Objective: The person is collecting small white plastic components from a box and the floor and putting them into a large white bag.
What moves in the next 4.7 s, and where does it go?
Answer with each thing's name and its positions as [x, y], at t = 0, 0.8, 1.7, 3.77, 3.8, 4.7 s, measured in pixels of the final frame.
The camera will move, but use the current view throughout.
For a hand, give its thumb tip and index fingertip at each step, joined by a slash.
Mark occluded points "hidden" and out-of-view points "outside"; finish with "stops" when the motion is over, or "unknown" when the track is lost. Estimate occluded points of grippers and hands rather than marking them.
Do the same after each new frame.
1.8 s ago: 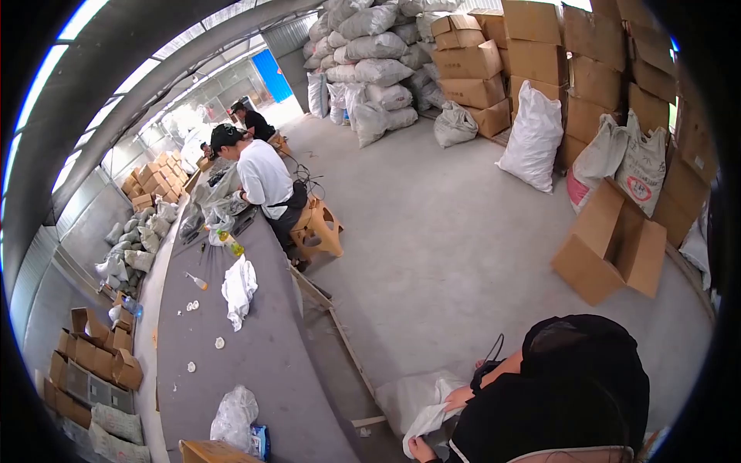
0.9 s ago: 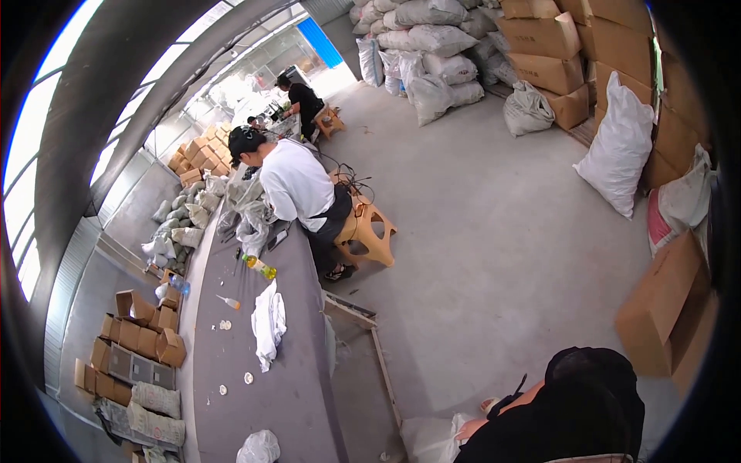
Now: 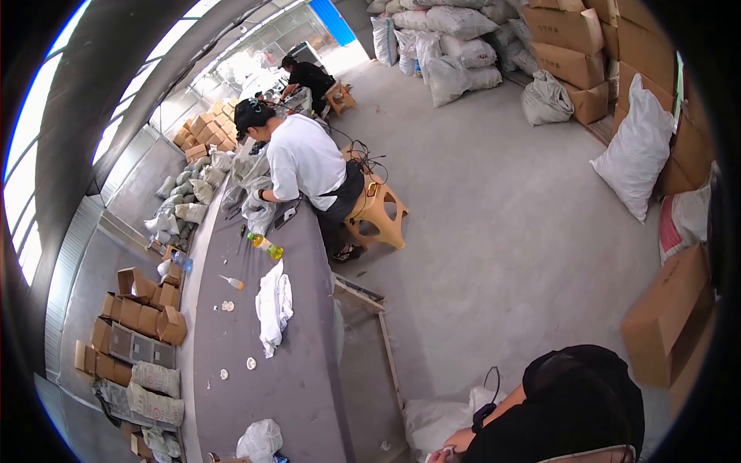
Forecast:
large white woven sack: [442, 426] [430, 454] [453, 462] [418, 437] [422, 437] [426, 430]
left hand: [435, 440]/[432, 439] outside/[431, 462] outside outside outside [371, 462]/[388, 454]
right hand: [453, 451]/[443, 449] [451, 446]/[460, 437] [444, 451]/[455, 449] [409, 375]/[414, 375] [418, 371]/[423, 372] [419, 440]/[436, 438]

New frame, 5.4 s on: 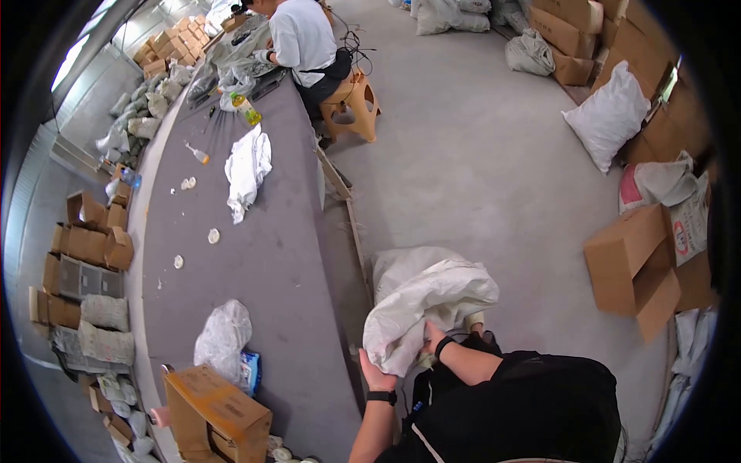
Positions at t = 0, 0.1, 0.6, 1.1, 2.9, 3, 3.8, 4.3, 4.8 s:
large white woven sack: [426, 306] [426, 309] [432, 317] [417, 323] [412, 339] [412, 340] [415, 339] [424, 343] [423, 336]
left hand: [361, 349]/[380, 335] [359, 353]/[378, 340] [371, 375]/[389, 365] [365, 375]/[368, 372] [331, 455]/[324, 454] [329, 454]/[322, 454] [331, 455]/[319, 452] [409, 371]/[409, 358] [402, 360]/[395, 351]
right hand: [423, 323]/[420, 329] [428, 317]/[423, 315] [470, 308]/[454, 303] [456, 327]/[446, 327] [445, 332]/[440, 330] [445, 333]/[440, 331] [450, 336]/[450, 332] [452, 349]/[451, 346] [457, 344]/[456, 343]

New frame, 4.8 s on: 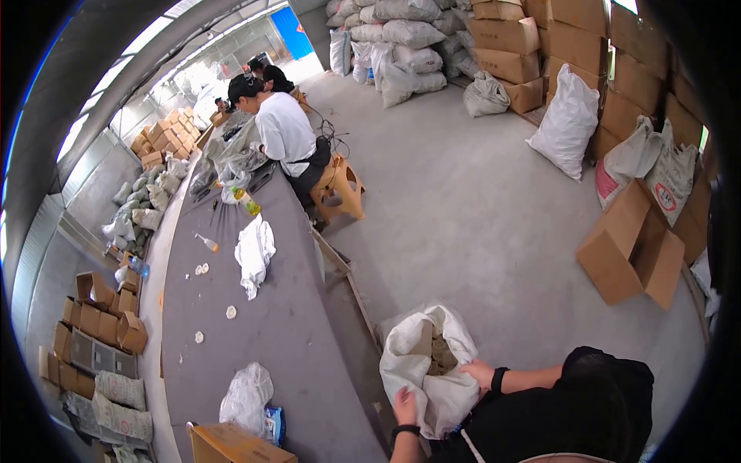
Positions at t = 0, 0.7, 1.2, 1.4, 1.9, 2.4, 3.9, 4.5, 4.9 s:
handful of white plastic lids: hidden outside outside outside outside outside outside [433, 362] hidden
left hand: [413, 393]/[407, 388] outside outside outside outside outside outside [395, 405]/[378, 399] outside

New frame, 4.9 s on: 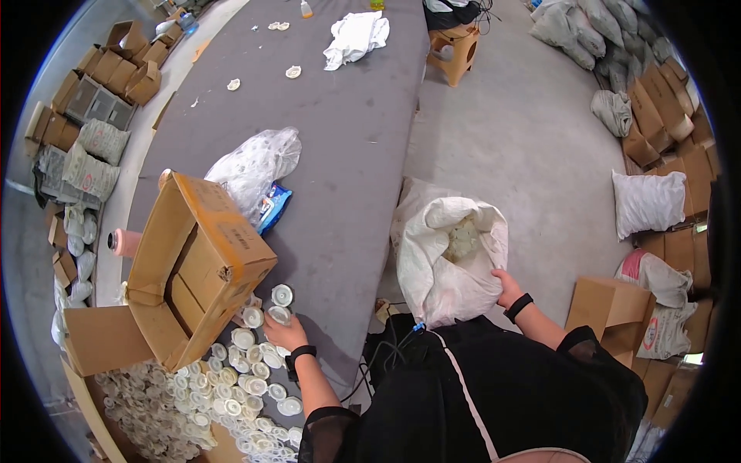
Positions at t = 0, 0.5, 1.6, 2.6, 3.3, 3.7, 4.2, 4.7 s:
handful of white plastic lids: [279, 315] [280, 302] [275, 340] [353, 303] hidden hidden hidden hidden
left hand: [288, 317]/[265, 313] [289, 313]/[272, 303] [280, 336]/[265, 334] [360, 314]/[348, 288] [313, 305]/[300, 301] [265, 318]/[242, 313] [273, 320]/[253, 317] [273, 319]/[252, 316]

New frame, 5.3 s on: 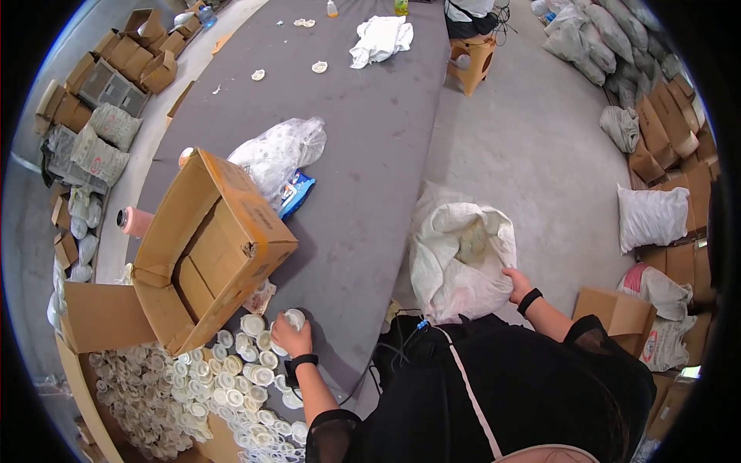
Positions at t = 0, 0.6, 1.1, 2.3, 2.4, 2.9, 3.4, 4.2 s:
handful of white plastic lids: [292, 321] [297, 347] [302, 333] hidden hidden hidden hidden hidden
handful of white plastic lids: hidden hidden hidden [285, 361] [295, 352] [283, 363] [308, 336] [350, 292]
left hand: [304, 325]/[281, 313] [308, 347]/[282, 341] [314, 342]/[292, 317] [294, 352]/[275, 361] [306, 347]/[282, 350] [284, 355]/[273, 363] [322, 339]/[297, 332] [349, 307]/[349, 283]

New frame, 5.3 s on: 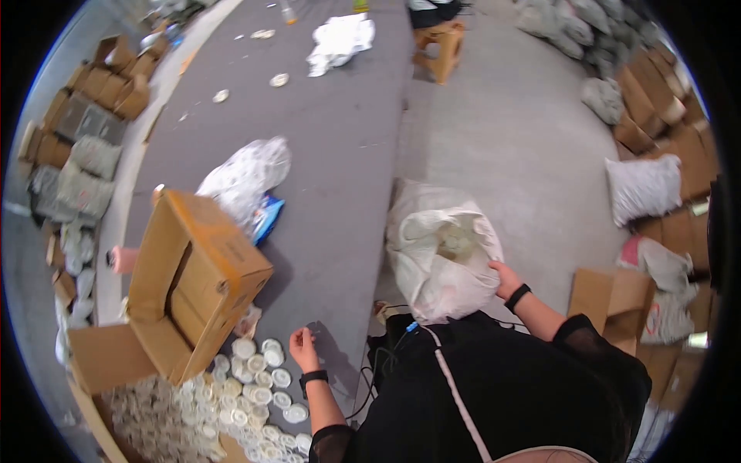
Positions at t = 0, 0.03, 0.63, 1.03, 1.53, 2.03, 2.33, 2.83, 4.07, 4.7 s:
large white woven sack: [445, 255] [443, 255] [444, 254] [453, 237] [448, 252] [440, 264] [444, 267] stops
thin white plastic ring: hidden hidden hidden hidden [366, 281] [317, 342] stops
handful of white plastic lids: hidden hidden hidden hidden hidden [239, 369] [247, 355] [250, 375] [245, 354] [250, 351]
left hand: [306, 329]/[305, 329] [312, 327]/[312, 326] [443, 275]/[439, 271] [427, 259]/[423, 253] [378, 291]/[375, 289] [244, 374]/[231, 375] [257, 369]/[242, 363] [237, 371]/[241, 369] [246, 360]/[242, 355] [259, 363]/[243, 356]
right hand: [488, 264]/[478, 262] [487, 264]/[478, 262] [490, 278]/[485, 276] [499, 276]/[495, 274] [498, 265]/[489, 262] [489, 264]/[479, 260] [491, 273]/[485, 269] [486, 274]/[481, 270] [488, 281]/[485, 278] [485, 282]/[483, 278]

